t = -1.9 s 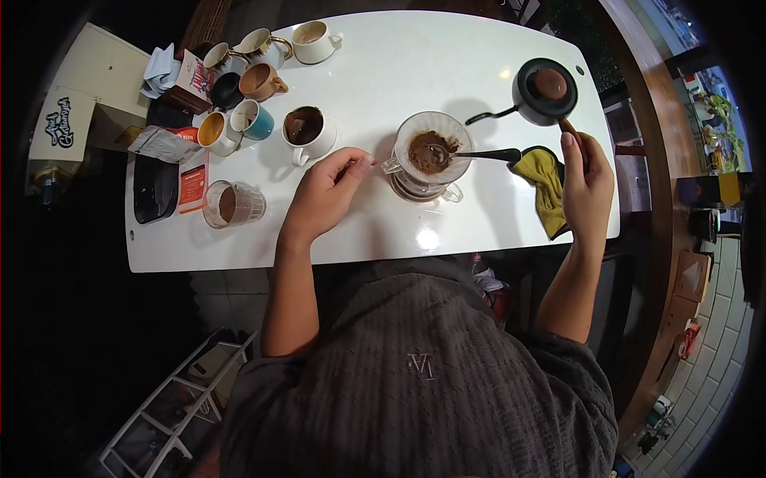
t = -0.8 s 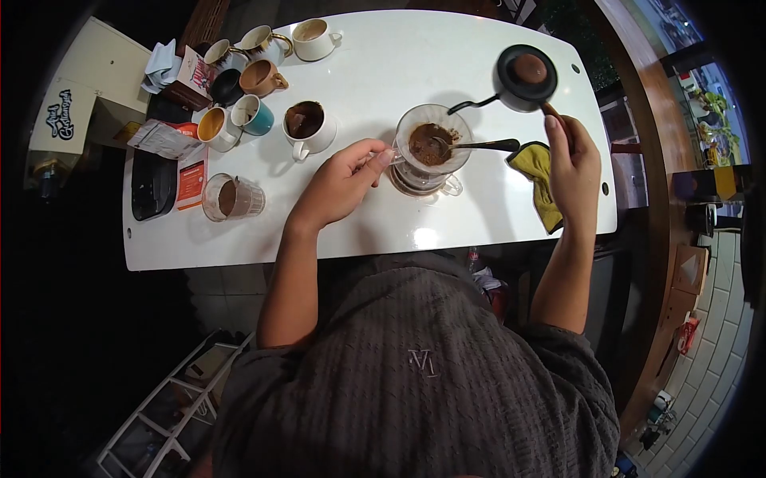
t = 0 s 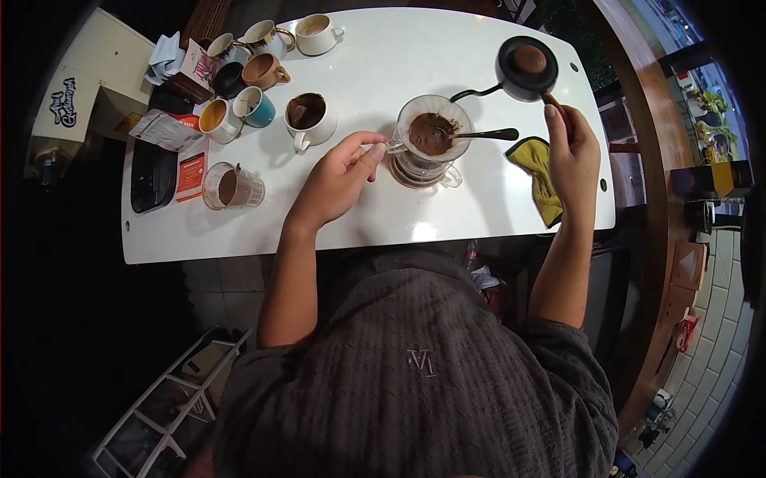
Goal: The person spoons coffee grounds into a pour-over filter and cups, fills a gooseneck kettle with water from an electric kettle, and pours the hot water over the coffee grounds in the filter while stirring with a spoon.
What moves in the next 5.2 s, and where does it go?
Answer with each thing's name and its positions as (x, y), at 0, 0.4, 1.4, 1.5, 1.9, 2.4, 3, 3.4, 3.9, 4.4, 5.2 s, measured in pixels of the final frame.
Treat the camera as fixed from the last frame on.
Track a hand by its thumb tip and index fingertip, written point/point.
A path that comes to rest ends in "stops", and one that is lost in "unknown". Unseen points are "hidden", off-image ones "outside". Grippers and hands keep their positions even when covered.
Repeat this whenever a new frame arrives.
black gooseneck kettle: (525, 72) (502, 87) (491, 111) stops
black kettle lid with wooden knob: (529, 61) (523, 69) (501, 100) stops
metal spoon: (475, 135) (475, 135) (475, 135) (475, 135) (475, 135) (475, 135) (467, 136) (459, 126) (466, 125) (474, 134) (470, 133)
right hand: (551, 110)/(550, 110) (541, 112)/(527, 122) (505, 130)/(507, 133) (504, 127)/(515, 120) (506, 132)/(526, 109) (502, 129)/(512, 107) (492, 131)/(478, 127) (480, 128)/(473, 127) (492, 125)/(480, 124) (497, 122)/(479, 131) (481, 138)/(480, 138)

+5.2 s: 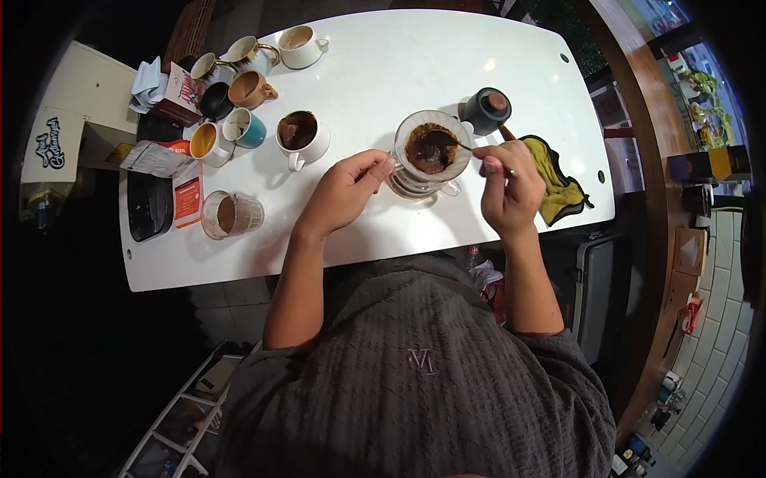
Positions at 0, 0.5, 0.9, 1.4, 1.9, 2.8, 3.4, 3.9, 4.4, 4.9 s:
metal spoon: (468, 149) (469, 150) (459, 156) (465, 147) (457, 158) (457, 150) (448, 161) (453, 156) stops
right hand: (480, 154)/(478, 153) (493, 142)/(478, 146) (469, 159)/(465, 158) (477, 143)/(469, 148) (473, 167)/(469, 164) (467, 158)/(465, 153) (458, 166)/(455, 163) (470, 157)/(465, 156) stops

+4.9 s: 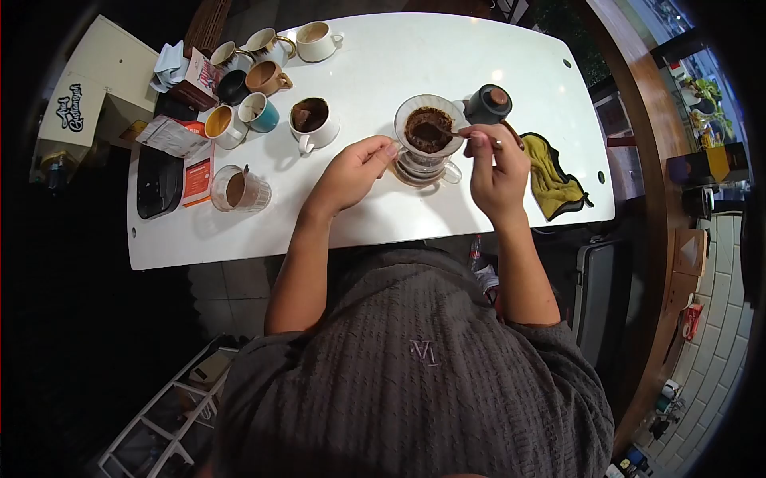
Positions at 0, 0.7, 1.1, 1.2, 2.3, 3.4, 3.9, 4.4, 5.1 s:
black gooseneck kettle: (487, 108) (487, 108) (487, 108) (487, 108) (487, 108) (487, 108) (489, 107) (512, 62) (429, 2)
black kettle lid with wooden knob: (497, 99) (497, 99) (497, 99) (497, 99) (494, 97) (521, 141) (531, 142) (540, 142) (540, 142)
left hand: (393, 147)/(398, 161) (392, 147)/(396, 162) (393, 146)/(395, 162) (392, 146)/(395, 162) (386, 146)/(386, 149) (371, 122)/(375, 132) (347, 137)/(352, 143) (321, 150)/(326, 156) (185, 179)/(196, 177)
right hand: (472, 133)/(466, 132) (470, 132)/(465, 131) (469, 131)/(467, 131) (468, 132)/(465, 132) (496, 103)/(505, 91) (535, 127)/(533, 123) (507, 125)/(498, 136) (535, 85)/(524, 97) (484, 31)/(468, 39)

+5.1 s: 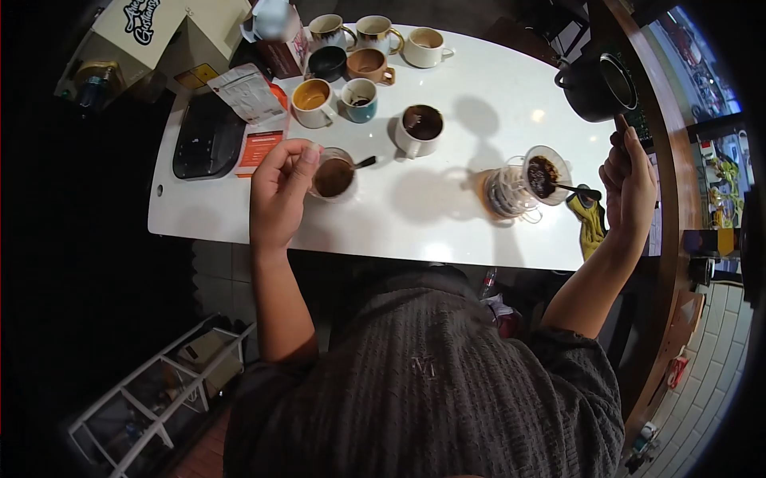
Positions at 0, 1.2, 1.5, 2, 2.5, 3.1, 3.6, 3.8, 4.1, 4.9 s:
black gooseneck kettle: (597, 87) outside outside outside outside outside outside outside outside outside
left hand: (310, 149)/(318, 151) (566, 427)/(562, 421) (542, 462)/(538, 458) (530, 471)/(527, 467) outside/(518, 476) outside/(522, 476) outside outside outside outside
right hand: (628, 132)/(611, 128) outside outside outside outside outside outside outside outside outside

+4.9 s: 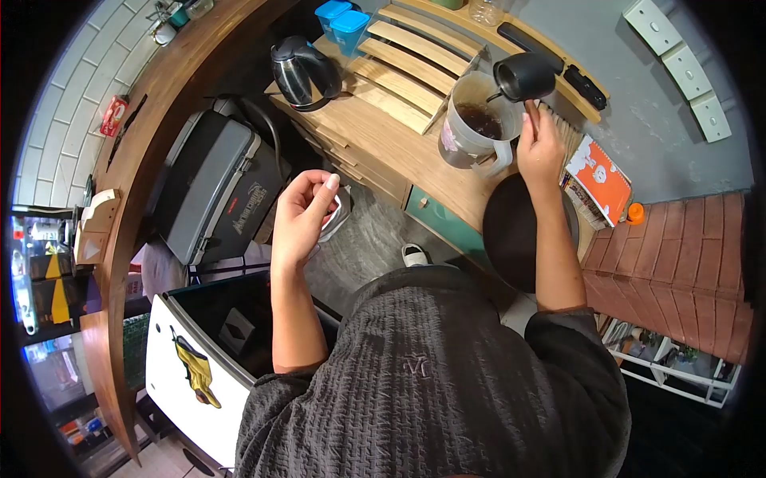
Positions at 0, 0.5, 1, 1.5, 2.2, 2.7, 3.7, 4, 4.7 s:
black gooseneck kettle: (524, 76) (535, 57) (255, 150) (176, 338) (212, 395) stops
black kettle lid with wooden knob: (194, 376) (194, 376) (194, 376) (194, 376) (194, 376) (194, 376) (197, 407) (201, 403) (190, 415)
left hand: (336, 180)/(336, 183) (319, 157)/(322, 163) (206, 299)/(212, 299) (206, 416)/(210, 414) (240, 464)/(241, 461) (244, 461)/(247, 459) (259, 462)/(262, 460) outside/(260, 476) (232, 473)/(234, 470)
right hand: (528, 116)/(534, 108) (535, 98)/(537, 95) (300, 148)/(308, 166) (187, 322)/(202, 328) (210, 387)/(220, 380) (208, 387)/(219, 376) (196, 397)/(191, 399) (203, 395)/(200, 402) (193, 407)/(183, 417)

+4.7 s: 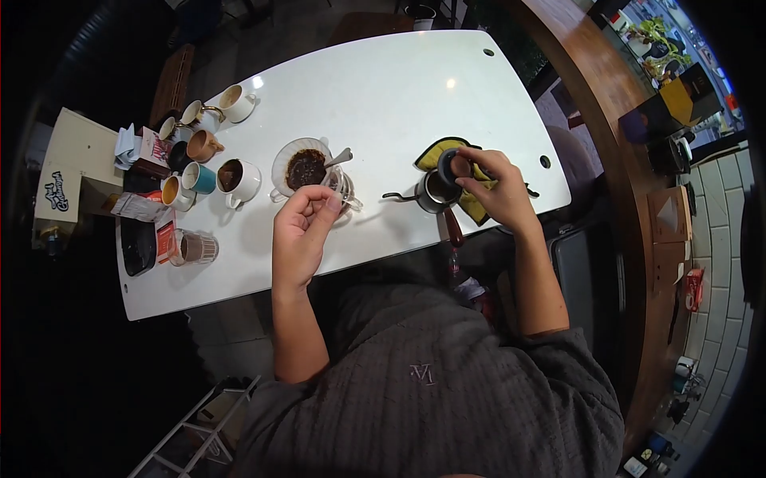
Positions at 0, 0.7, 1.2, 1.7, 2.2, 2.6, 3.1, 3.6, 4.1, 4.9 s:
black gooseneck kettle: (436, 191) (436, 191) (436, 191) (436, 191) (436, 191) (438, 193) (433, 188) (441, 198) (510, 246) (593, 384)
black kettle lid with wooden knob: (457, 166) (463, 164) (483, 179) stops
left hand: (336, 197)/(337, 196) (333, 215)/(334, 214) (366, 221)/(366, 219) (391, 241)/(389, 241) (420, 237)/(418, 234) (446, 224)/(425, 219) (442, 221)/(435, 231) (425, 223)/(415, 237) (490, 269)/(475, 278) (584, 403)/(574, 403)
right hand: (462, 185)/(464, 149) (473, 174)/(465, 153) (492, 186)/(491, 168) (460, 238)/(455, 229) (546, 223)/(546, 212) (575, 241)/(575, 232) (570, 253)/(573, 243) (542, 267)/(545, 261) (568, 372)/(569, 370) (557, 471)/(556, 472)

